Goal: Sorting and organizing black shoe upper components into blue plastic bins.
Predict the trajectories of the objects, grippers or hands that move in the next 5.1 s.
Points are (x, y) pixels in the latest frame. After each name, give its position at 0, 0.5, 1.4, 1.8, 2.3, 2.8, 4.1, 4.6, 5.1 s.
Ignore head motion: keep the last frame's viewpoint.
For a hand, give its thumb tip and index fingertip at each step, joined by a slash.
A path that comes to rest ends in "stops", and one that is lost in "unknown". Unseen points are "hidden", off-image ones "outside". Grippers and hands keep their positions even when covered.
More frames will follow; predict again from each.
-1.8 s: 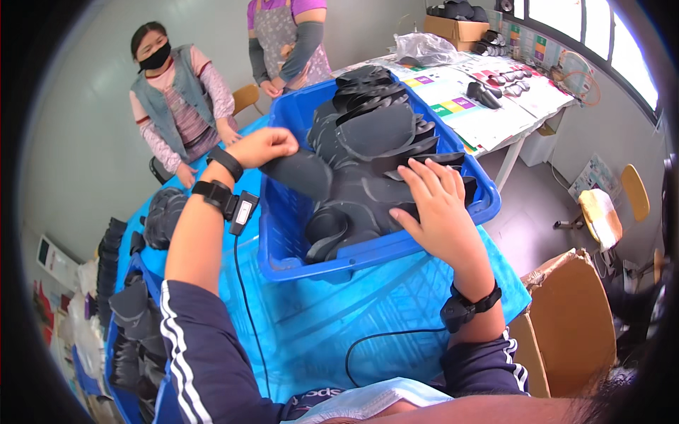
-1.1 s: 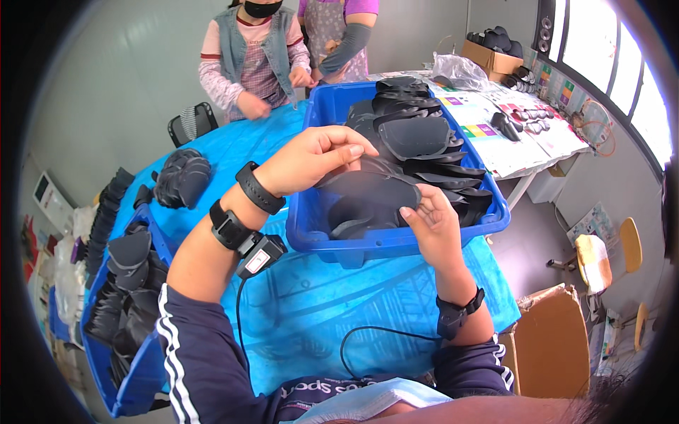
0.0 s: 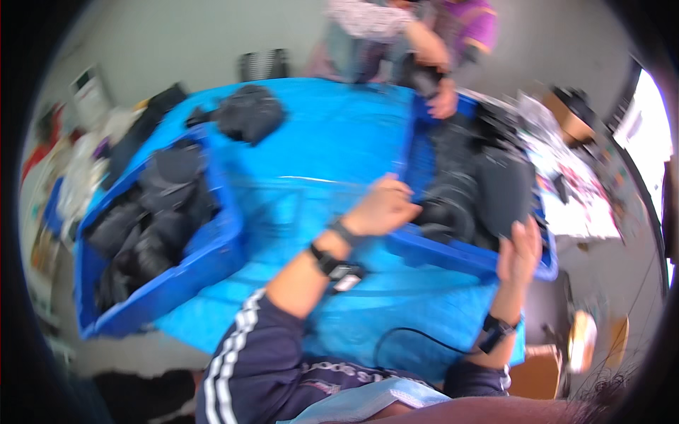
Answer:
black curved shoe upper piece: (502, 193) (507, 192) (530, 203) (541, 211) (500, 170) (465, 191) (186, 238) (201, 204) (207, 205)
left hand: (412, 213)/(404, 215) (429, 205)/(424, 210) (413, 203)/(403, 214) (413, 201)/(404, 214) (416, 201)/(408, 213) (404, 190)/(413, 170) (159, 267)/(123, 239) (142, 301)/(114, 326) (159, 291)/(141, 284)
right hand: (516, 224)/(522, 209) (522, 219)/(526, 204) (517, 235)/(533, 217) (529, 245)/(538, 225) (479, 206)/(501, 199) (434, 221)/(455, 196) (206, 214)/(206, 212) (223, 183)/(224, 184) (229, 180)/(228, 181)

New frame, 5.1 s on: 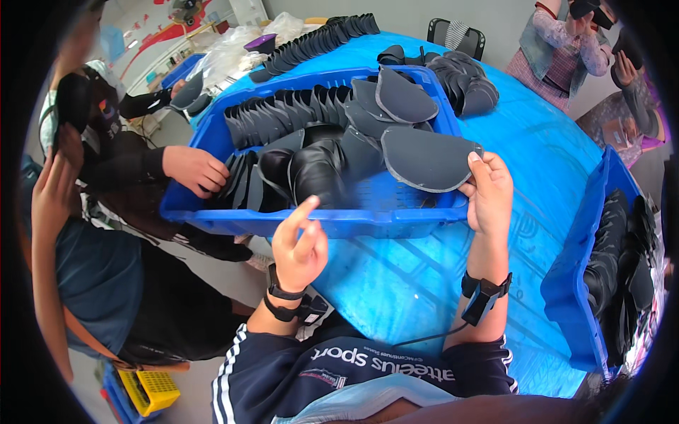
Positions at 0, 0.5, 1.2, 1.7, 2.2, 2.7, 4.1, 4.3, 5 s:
black curved shoe upper piece: (430, 160) (414, 150) (429, 132) (444, 151) (455, 150) (461, 149) (533, 139) (612, 185) (616, 262)
left hand: (314, 223)/(317, 216) (264, 194)/(243, 159) (282, 192)/(283, 168) (240, 143)/(217, 104) (221, 132)/(219, 83) (251, 101)/(242, 69) (359, 166)/(376, 140) (385, 197)/(359, 200) (383, 198)/(352, 206)
right hand: (473, 151)/(468, 151) (448, 172)/(448, 164) (463, 163)/(465, 157) (481, 153)/(479, 150) (496, 154)/(492, 151) (502, 160)/(500, 156) (558, 170)/(556, 165) (598, 218)/(601, 204) (609, 252)/(614, 241)

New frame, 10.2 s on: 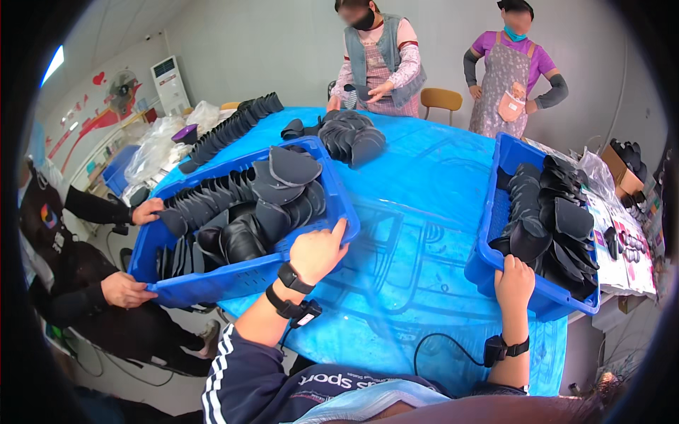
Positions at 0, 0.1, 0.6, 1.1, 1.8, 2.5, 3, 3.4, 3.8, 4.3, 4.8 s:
left hand: (347, 245)/(340, 220) (343, 242)/(342, 218) (343, 232)/(341, 213) (341, 230)/(340, 209) (345, 231)/(342, 210) (336, 233)/(335, 211) stops

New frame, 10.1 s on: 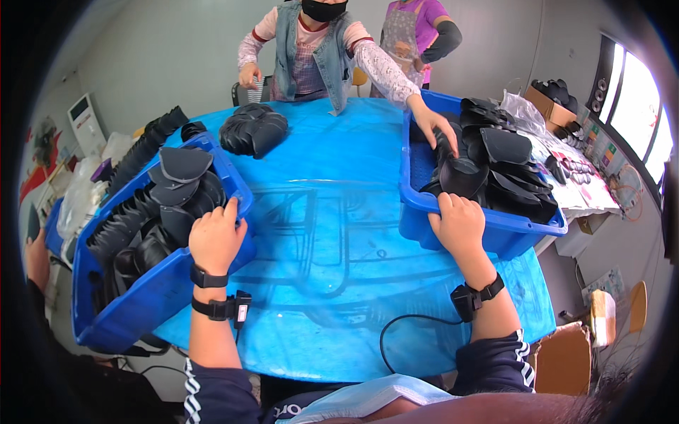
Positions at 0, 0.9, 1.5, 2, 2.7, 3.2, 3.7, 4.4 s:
left hand: (239, 216)/(234, 197) (245, 216)/(238, 202) (246, 216)/(239, 198) (246, 216)/(238, 198) (242, 216)/(236, 198) (242, 217)/(234, 202) (248, 215)/(240, 198) (195, 206)/(186, 170)
right hand: (434, 209)/(443, 206) (439, 207)/(446, 204) (442, 205)/(446, 193) (442, 205)/(446, 196) (437, 206)/(445, 204) (437, 205)/(444, 202) (443, 205)/(448, 196) (441, 204)/(446, 191)

